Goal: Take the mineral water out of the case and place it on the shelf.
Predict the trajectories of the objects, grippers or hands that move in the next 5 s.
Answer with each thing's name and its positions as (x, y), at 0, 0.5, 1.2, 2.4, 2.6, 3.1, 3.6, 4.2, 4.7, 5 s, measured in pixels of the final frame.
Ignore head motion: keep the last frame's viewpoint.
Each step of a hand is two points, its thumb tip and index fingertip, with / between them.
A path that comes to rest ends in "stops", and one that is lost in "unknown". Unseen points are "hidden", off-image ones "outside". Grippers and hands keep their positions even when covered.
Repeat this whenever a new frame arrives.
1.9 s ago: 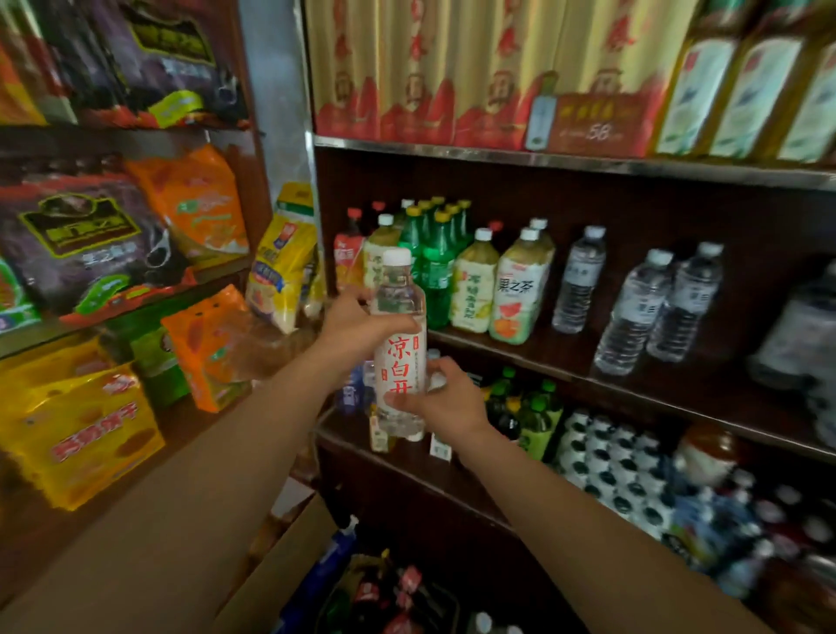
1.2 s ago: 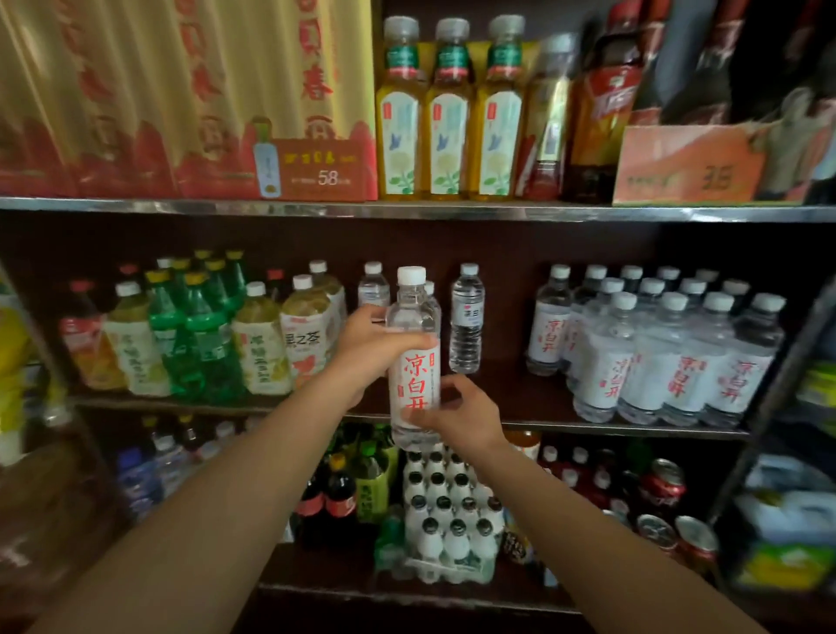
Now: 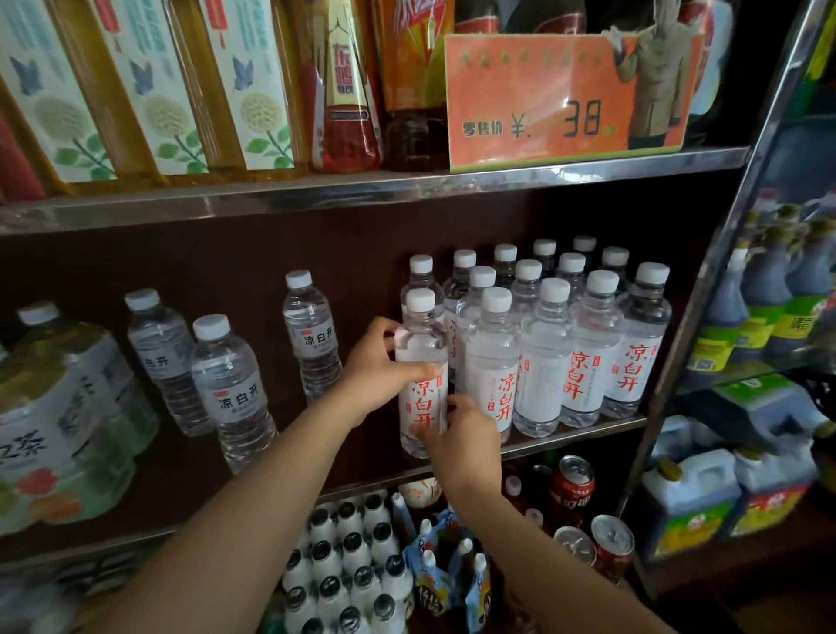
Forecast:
clear water bottle with white and red label: (422, 375) (435, 349) stops
left hand: (438, 372)/(410, 339) (457, 343)/(422, 308) (290, 425)/(286, 416) unknown
right hand: (416, 421)/(439, 405) (413, 422)/(423, 392) (332, 469)/(339, 443) unknown

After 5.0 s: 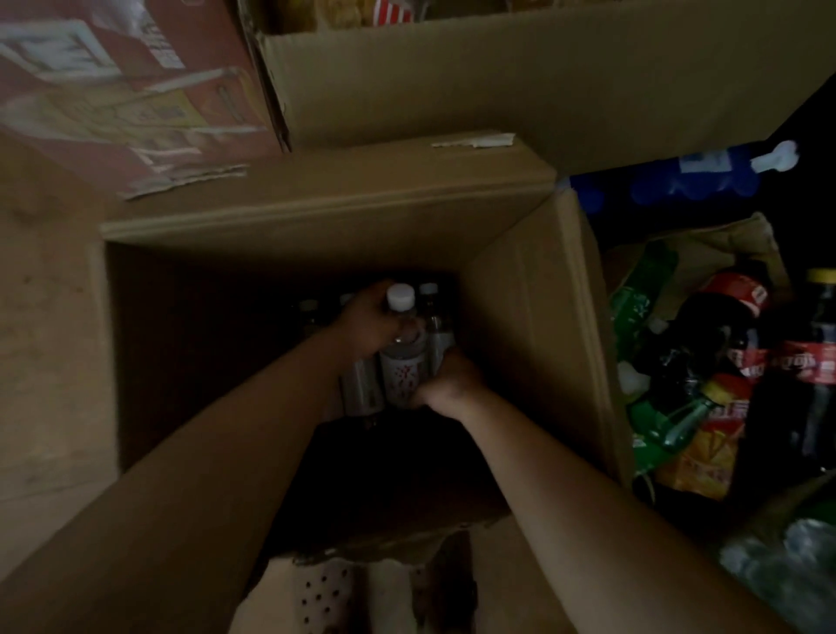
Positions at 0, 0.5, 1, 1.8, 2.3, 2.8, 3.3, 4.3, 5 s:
clear water bottle with white and red label: (404, 354) (400, 371) hidden hidden hidden hidden hidden hidden hidden
left hand: (420, 324)/(410, 299) (429, 310)/(424, 276) unknown
right hand: (399, 399)/(433, 354) (405, 471)/(457, 339) unknown

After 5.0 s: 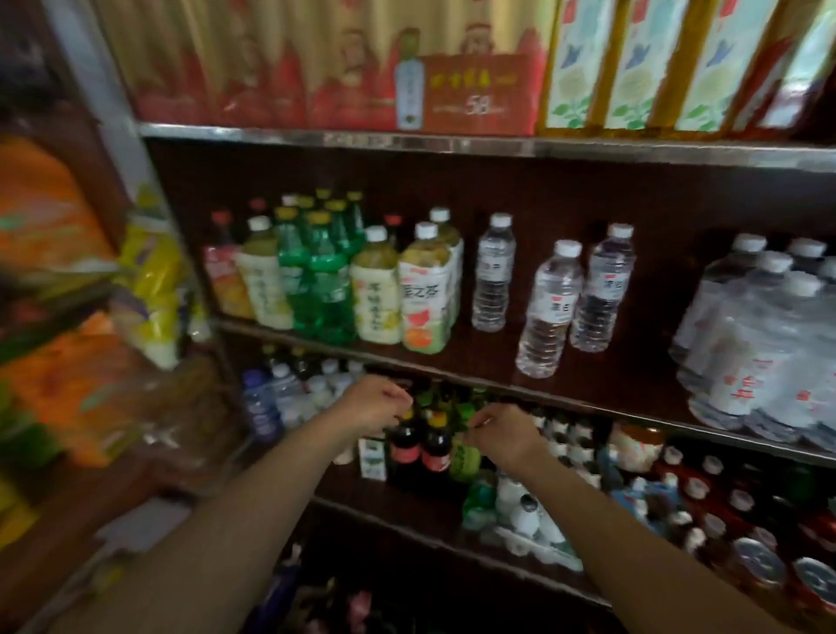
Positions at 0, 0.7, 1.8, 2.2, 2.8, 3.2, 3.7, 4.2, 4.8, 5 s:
clear water bottle with white and red label: outside outside outside outside outside outside outside (275, 509) (638, 365) (665, 345)
left hand: (410, 403)/(413, 411) outside outside outside outside outside outside/(88, 627) (293, 434)/(310, 420) (666, 324)/(662, 311) (704, 321)/(698, 307)
right hand: (454, 437)/(469, 436) outside outside outside outside outside outside (289, 560)/(284, 502) (609, 419)/(596, 372) (629, 394)/(635, 360)

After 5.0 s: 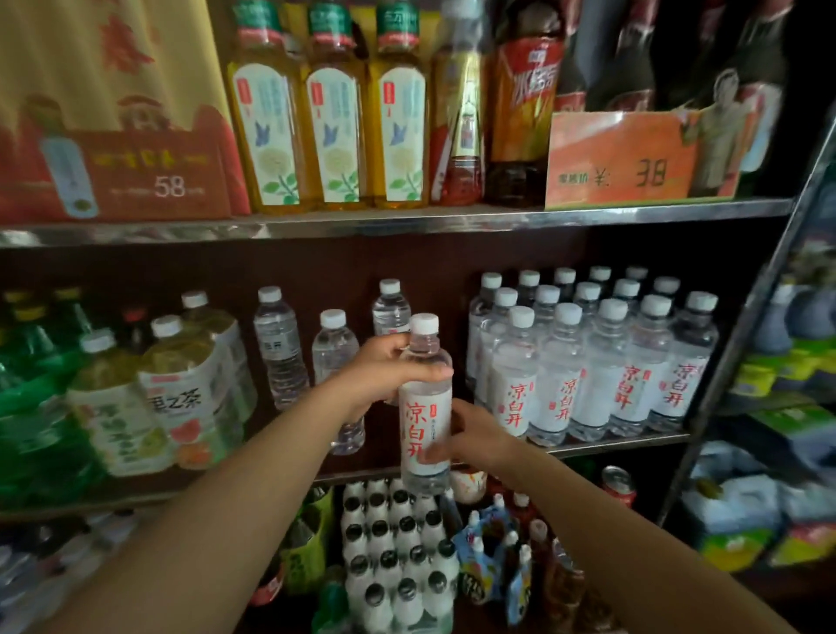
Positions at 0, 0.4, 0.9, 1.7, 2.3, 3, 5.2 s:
clear water bottle with white and red label: (426, 407) (448, 366) (453, 338) (452, 340) (448, 329) stops
left hand: (451, 374)/(447, 358) (473, 344)/(458, 325) (478, 315)/(461, 300) (458, 311)/(430, 307) (153, 540)/(162, 506) unknown
right hand: (415, 460)/(422, 415) (434, 424)/(447, 399) (445, 434)/(451, 414) (436, 429)/(445, 404) (268, 522)/(276, 488) unknown

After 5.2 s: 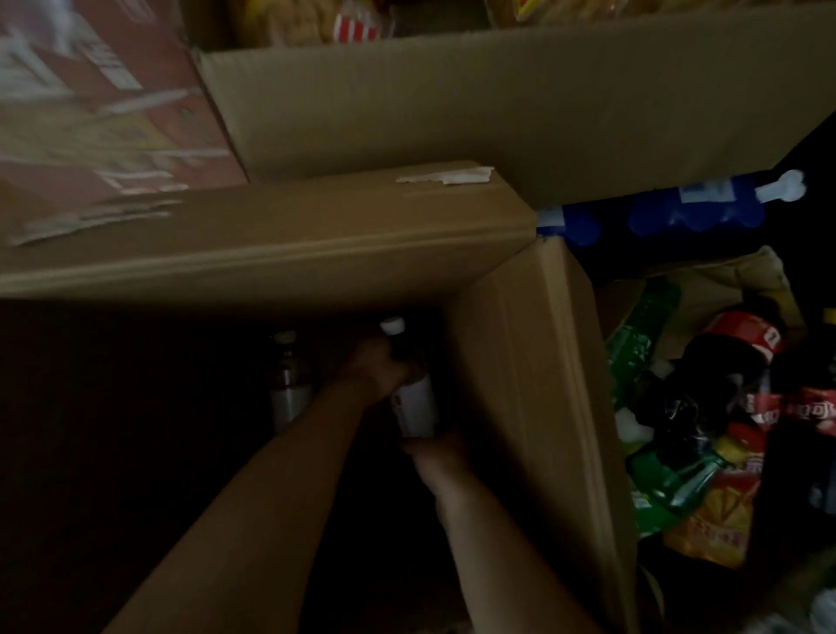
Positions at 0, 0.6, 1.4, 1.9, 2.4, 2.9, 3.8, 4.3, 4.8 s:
clear water bottle with white and red label: (411, 390) (510, 465) hidden hidden hidden hidden hidden hidden hidden
left hand: (424, 365)/(409, 355) (610, 306)/(493, 206) unknown
right hand: (403, 444)/(436, 422) outside/(516, 474) unknown

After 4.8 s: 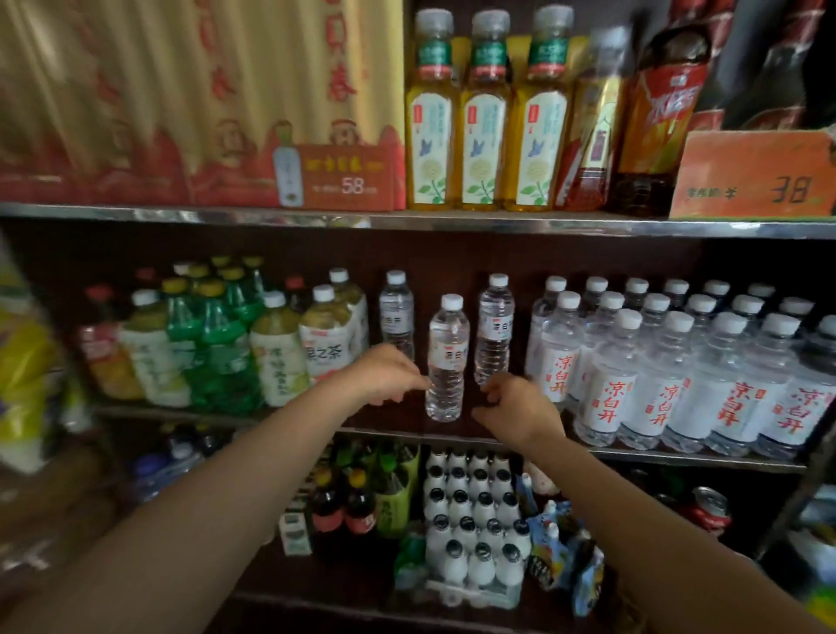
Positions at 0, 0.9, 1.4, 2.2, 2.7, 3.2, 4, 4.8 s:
clear water bottle with white and red label: hidden outside outside outside outside outside outside (30, 597)
left hand: (432, 377)/(424, 377) outside outside outside unknown
right hand: (476, 406)/(481, 387) outside outside outside unknown

